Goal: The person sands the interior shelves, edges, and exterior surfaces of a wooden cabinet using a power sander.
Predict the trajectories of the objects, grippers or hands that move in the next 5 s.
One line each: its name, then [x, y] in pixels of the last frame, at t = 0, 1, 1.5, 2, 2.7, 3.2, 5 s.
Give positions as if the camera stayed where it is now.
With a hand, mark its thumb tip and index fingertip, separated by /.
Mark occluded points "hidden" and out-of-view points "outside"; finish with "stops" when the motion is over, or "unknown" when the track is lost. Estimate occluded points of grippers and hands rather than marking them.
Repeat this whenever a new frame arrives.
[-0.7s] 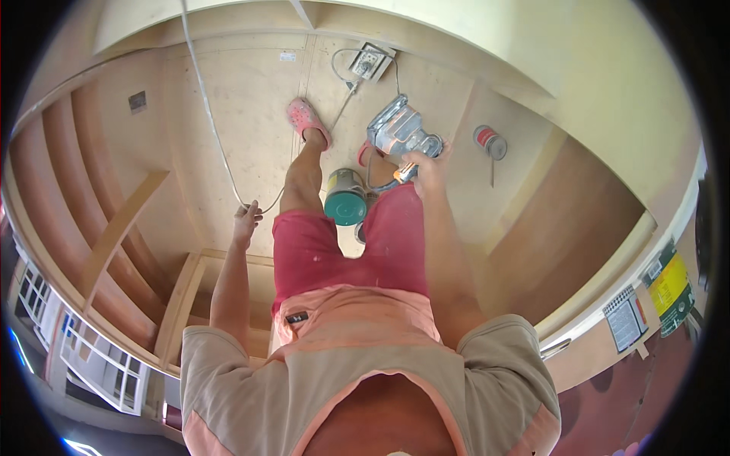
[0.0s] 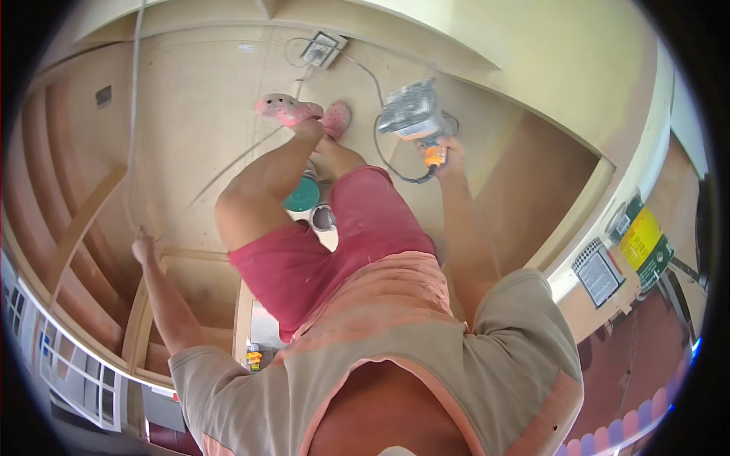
grey power sander: [413, 114] [409, 109] [412, 137] stops
power socket box on wooden base: [323, 50] [323, 50] [323, 50] [347, 71] [337, 64] [343, 66] [351, 115]
long grey extension cord: [132, 142] [250, 87] stops
right hand: [442, 143]/[426, 128] [414, 121]/[441, 114] [411, 145]/[433, 147] [426, 98]/[457, 92] [398, 12]/outside [401, 9]/outside [402, 133]/[421, 130]

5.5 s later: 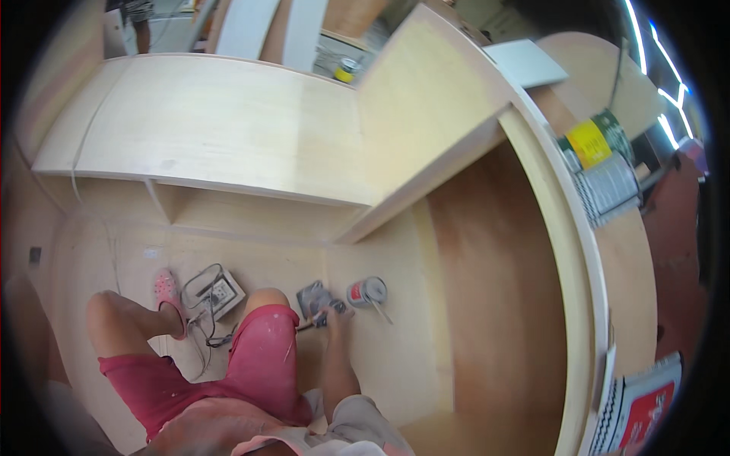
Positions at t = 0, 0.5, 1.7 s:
grey power sander: [318, 302] [449, 239] [261, 22]
right hand: [324, 310]/[345, 306] [443, 251]/[469, 250] [267, 48]/[296, 39]

